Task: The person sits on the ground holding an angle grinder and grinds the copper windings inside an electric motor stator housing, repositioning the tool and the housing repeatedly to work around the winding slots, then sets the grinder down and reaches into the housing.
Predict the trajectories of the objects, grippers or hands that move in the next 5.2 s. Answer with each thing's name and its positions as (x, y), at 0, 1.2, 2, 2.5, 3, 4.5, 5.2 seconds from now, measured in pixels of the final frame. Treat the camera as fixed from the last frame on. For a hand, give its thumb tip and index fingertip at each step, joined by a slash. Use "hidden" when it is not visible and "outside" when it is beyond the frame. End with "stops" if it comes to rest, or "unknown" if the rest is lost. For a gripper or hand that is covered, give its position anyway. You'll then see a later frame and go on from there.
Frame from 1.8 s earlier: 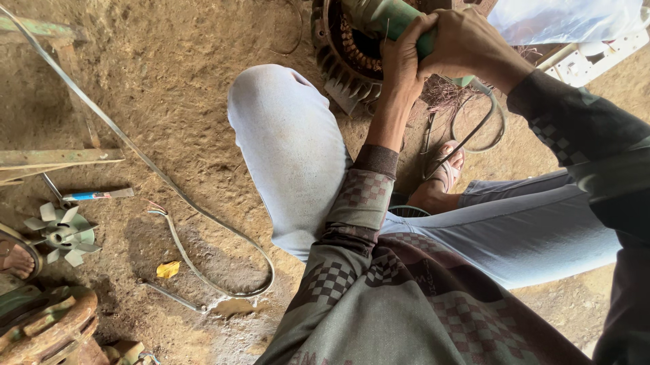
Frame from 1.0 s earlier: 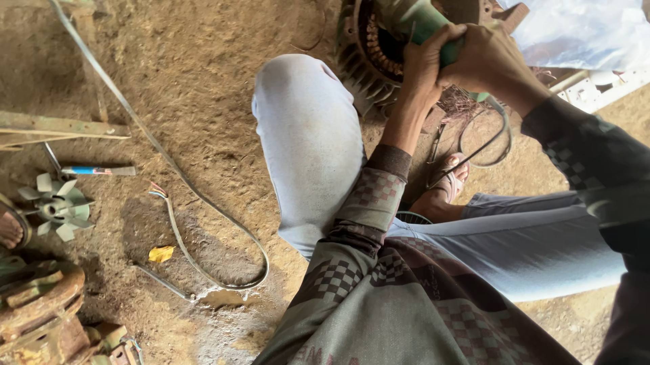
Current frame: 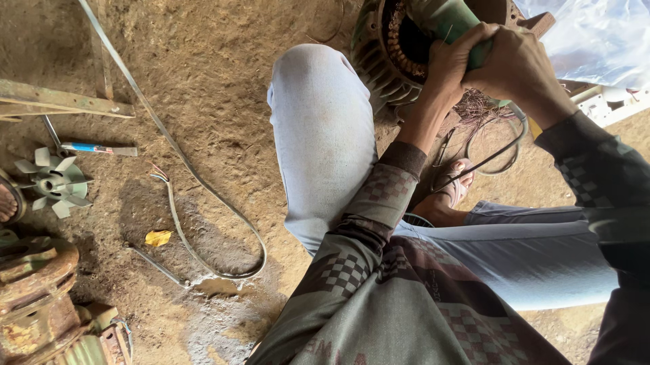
left hand: (499, 12)/(504, 16) (496, 1)/(504, 4) (497, 3)/(502, 7) (492, 4)/(500, 7) (495, 7)/(501, 13) (491, 9)/(493, 12) (489, 14)/(489, 15)
right hand: (465, 75)/(487, 54) (467, 71)/(491, 47) (466, 73)/(494, 50) (461, 73)/(487, 42) (461, 72)/(491, 46) (460, 76)/(483, 51) (458, 77)/(474, 50)

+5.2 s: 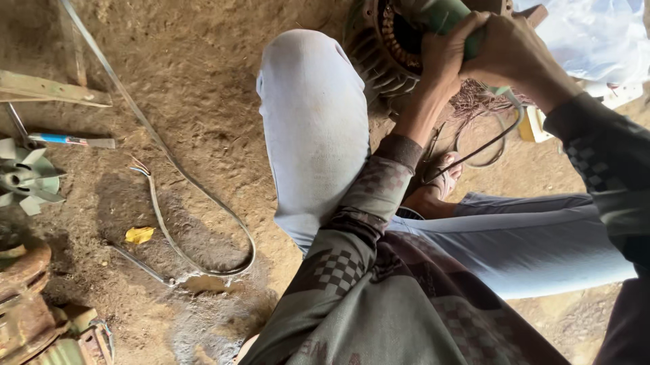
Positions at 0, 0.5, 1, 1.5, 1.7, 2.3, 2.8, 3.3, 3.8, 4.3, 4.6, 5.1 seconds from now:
green angle grinder: (455, 20) (458, 22) (455, 25) (459, 21) (487, 30) (561, 125) (578, 146) (586, 177) (615, 180) (619, 169) (601, 167) (597, 167)
left hand: (487, 3)/(486, 4) (490, 5)/(488, 8) (487, 7)/(483, 7) (488, 6)/(485, 6) (525, 25)/(509, 31) (585, 128)/(545, 140) (580, 167)/(566, 135) (558, 191)/(549, 164) (582, 200)/(595, 167) (610, 108)/(593, 92) (608, 102)/(589, 85) (600, 102)/(586, 89)
right hand: (454, 67)/(470, 41) (459, 72)/(469, 38) (455, 74)/(468, 39) (458, 65)/(469, 42) (475, 78)/(482, 68) (508, 168)/(514, 140) (532, 181)/(545, 174) (603, 241)/(610, 234) (585, 188)/(591, 191) (605, 158)/(621, 177) (580, 157)/(594, 176) (573, 158)/(587, 177)

